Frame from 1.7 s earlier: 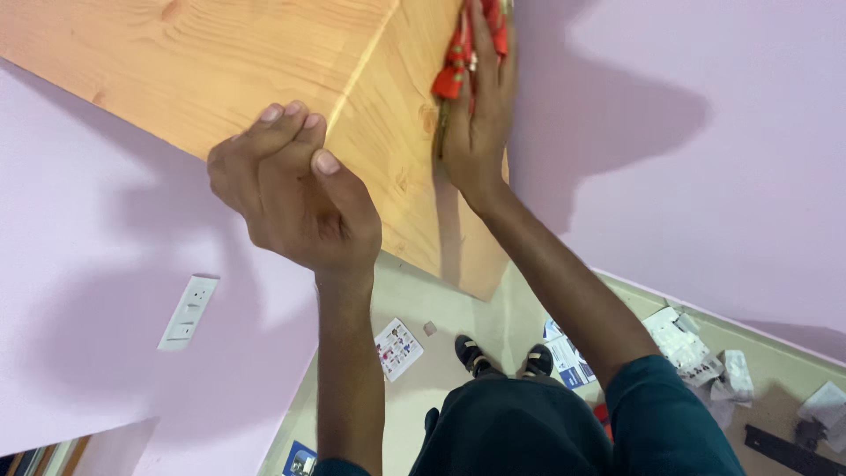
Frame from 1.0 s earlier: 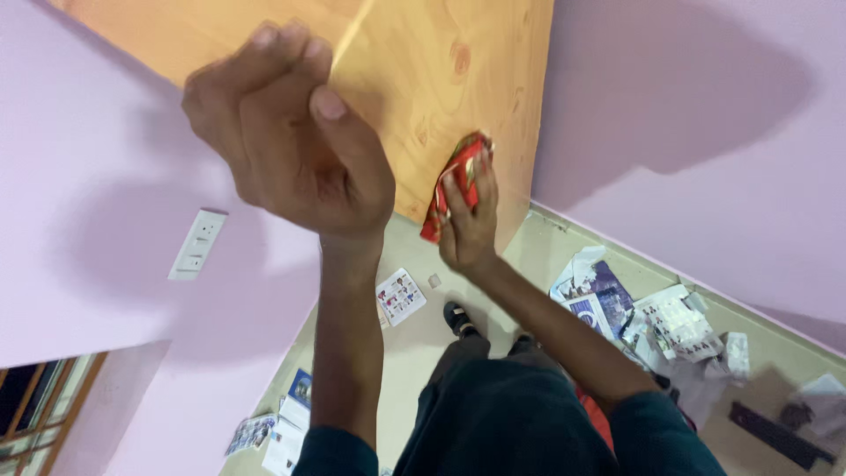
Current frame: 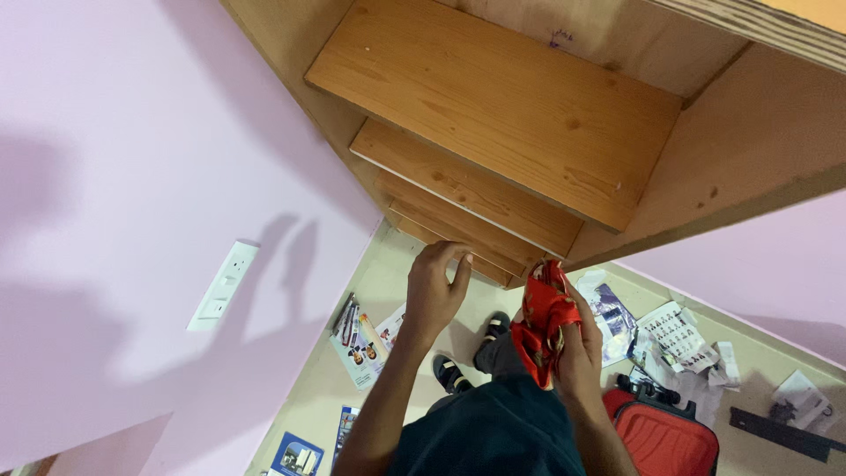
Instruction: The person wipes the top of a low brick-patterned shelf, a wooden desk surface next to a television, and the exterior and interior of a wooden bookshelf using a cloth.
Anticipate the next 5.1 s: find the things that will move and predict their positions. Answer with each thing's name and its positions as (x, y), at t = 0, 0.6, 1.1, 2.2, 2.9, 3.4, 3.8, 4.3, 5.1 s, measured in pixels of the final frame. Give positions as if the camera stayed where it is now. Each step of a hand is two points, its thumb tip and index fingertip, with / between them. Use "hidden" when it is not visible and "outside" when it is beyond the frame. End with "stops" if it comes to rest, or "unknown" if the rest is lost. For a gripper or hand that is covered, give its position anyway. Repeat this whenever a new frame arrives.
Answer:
red patterned cloth: (543, 320) (519, 106) (449, 107) (426, 88) (464, 129) (487, 153) (478, 159) (468, 113) (328, 82)
left hand: (467, 256)/(466, 248) (421, 116)/(415, 98) (434, 102)/(434, 78) (418, 94)/(418, 65) (419, 96)/(419, 77) (419, 87)/(423, 79) (420, 89)/(423, 83) (416, 100)/(416, 76) (329, 124)/(327, 103)
right hand: (567, 317)/(564, 287) (512, 108)/(533, 72) (453, 87)/(463, 87) (439, 75)/(444, 54) (486, 109)/(495, 103) (509, 147)/(527, 123) (504, 147)/(516, 130) (471, 98)/(480, 99) (331, 73)/(321, 48)

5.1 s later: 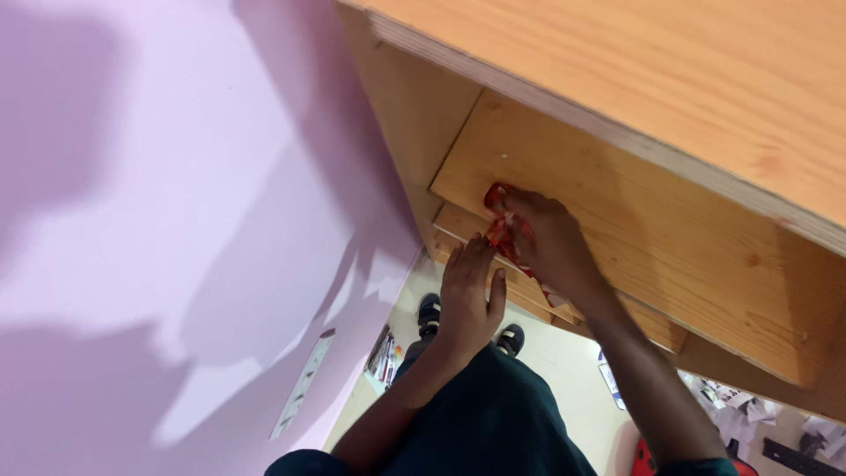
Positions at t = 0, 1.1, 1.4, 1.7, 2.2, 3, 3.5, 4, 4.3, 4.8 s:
red patterned cloth: (509, 231) (436, 145) (461, 157) (538, 195) (601, 259) (697, 310) (627, 336) outside outside outside
left hand: (501, 272)/(493, 242) (510, 305)/(504, 279) (518, 302)/(513, 272) (511, 290)/(513, 274) (578, 203)/(582, 185) (571, 221)/(563, 208) (599, 292)/(590, 240) outside outside outside
right hand: (511, 219)/(502, 190) (462, 118)/(468, 79) (474, 106)/(472, 70) (531, 171)/(532, 134) (625, 245)/(637, 224) (633, 226)/(667, 212) (615, 335)/(639, 318) outside outside outside

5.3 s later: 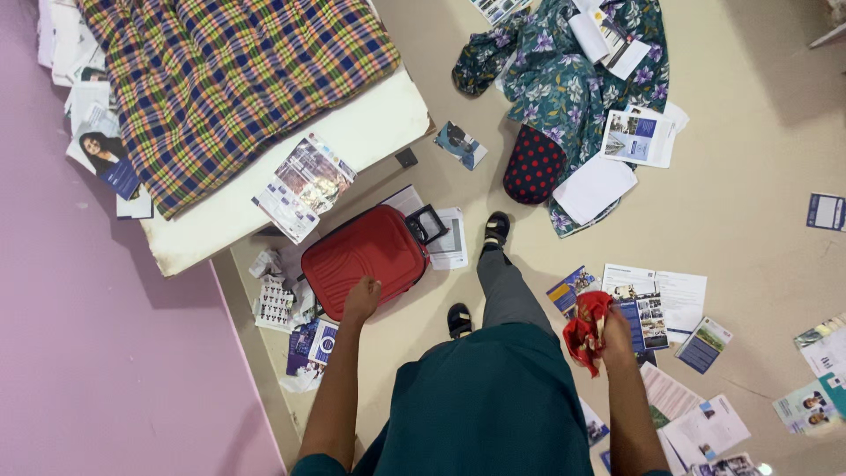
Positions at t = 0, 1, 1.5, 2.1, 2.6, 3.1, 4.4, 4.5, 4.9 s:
red patterned cloth: (587, 331) (584, 14) outside outside outside outside outside outside outside
left hand: (381, 279)/(374, 280) (435, 26)/(433, 31) outside outside outside outside outside outside outside
right hand: (601, 295)/(594, 293) outside outside outside outside outside outside outside outside

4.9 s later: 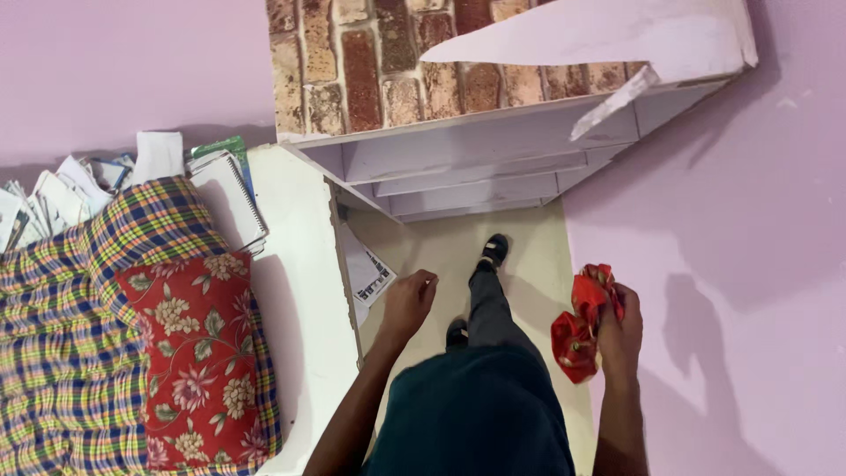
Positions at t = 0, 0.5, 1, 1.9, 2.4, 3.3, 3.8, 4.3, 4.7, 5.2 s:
red patterned cloth: (584, 321) (513, 106) outside (332, 38) (305, 13) (301, 19) (304, 14) (311, 10) (309, 24) (314, 12)
left hand: (435, 279)/(431, 279) (397, 136)/(392, 143) (295, 36)/(272, 2) (302, 55)/(269, 16) (281, 43)/(256, 10) (278, 47)/(249, 22) (283, 45)/(251, 17) (281, 48)/(251, 12) (283, 52)/(253, 16) (287, 46)/(259, 15)
right hand: (607, 295)/(610, 282) (517, 82)/(517, 54) outside (321, 81)/(308, 27) (306, 54)/(278, 4) (304, 63)/(278, 16) (303, 54)/(280, 10) (307, 47)/(286, 3) (312, 67)/(284, 21) (314, 56)/(287, 9)

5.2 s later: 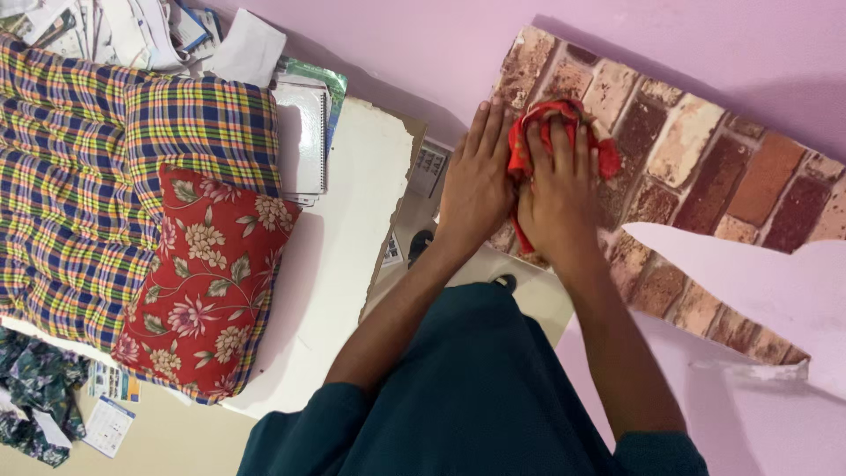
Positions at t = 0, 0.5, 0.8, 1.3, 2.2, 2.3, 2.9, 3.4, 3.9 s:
red patterned cloth: (560, 148) (562, 112) (553, 146) (562, 150) (557, 143) (570, 98) (718, 260) (753, 256) (760, 240)
left hand: (511, 164)/(502, 114) (504, 159)/(502, 107) (505, 163)/(501, 110) (514, 165)/(507, 110) (508, 165)/(501, 112) (503, 161)/(506, 115) (578, 198)/(593, 161) (694, 259)/(713, 217) (675, 258)/(689, 220)
right hand: (528, 182)/(535, 126) (529, 150)/(541, 90) (518, 180)/(529, 124) (527, 183)/(535, 126) (529, 177)/(532, 120) (538, 136)/(545, 82) (708, 291)/(732, 241) (718, 272)/(757, 231) (725, 258)/(755, 217)

